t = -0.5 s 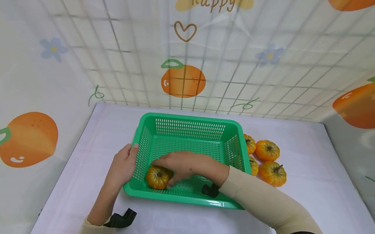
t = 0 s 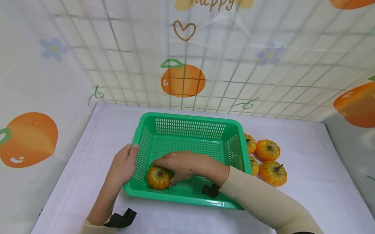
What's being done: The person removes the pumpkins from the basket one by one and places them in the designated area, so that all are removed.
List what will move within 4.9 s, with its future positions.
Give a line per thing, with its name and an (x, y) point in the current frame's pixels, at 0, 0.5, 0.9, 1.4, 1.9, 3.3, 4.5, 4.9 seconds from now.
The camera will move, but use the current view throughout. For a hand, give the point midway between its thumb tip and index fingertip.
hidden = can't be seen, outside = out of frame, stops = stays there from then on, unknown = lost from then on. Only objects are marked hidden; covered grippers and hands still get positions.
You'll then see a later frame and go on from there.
small orange pumpkin: (159, 177) (159, 176) (158, 176) (157, 176) (158, 176) (160, 161) (187, 157) (207, 158)
right hand: (174, 174) (175, 173) (174, 172) (173, 173) (172, 172) (175, 156) (200, 153) (219, 156)

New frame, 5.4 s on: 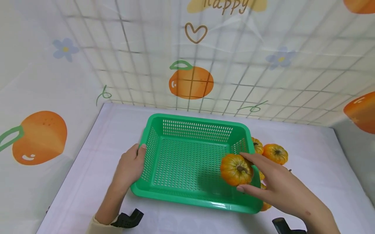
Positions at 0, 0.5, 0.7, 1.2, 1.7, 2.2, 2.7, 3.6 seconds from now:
small orange pumpkin: (236, 170) (257, 175) (264, 178) (284, 189) (294, 201) (293, 205) (288, 203) (285, 201)
right hand: (248, 167) (269, 173) (277, 178) (295, 186) (304, 199) (304, 204) (298, 203) (296, 200)

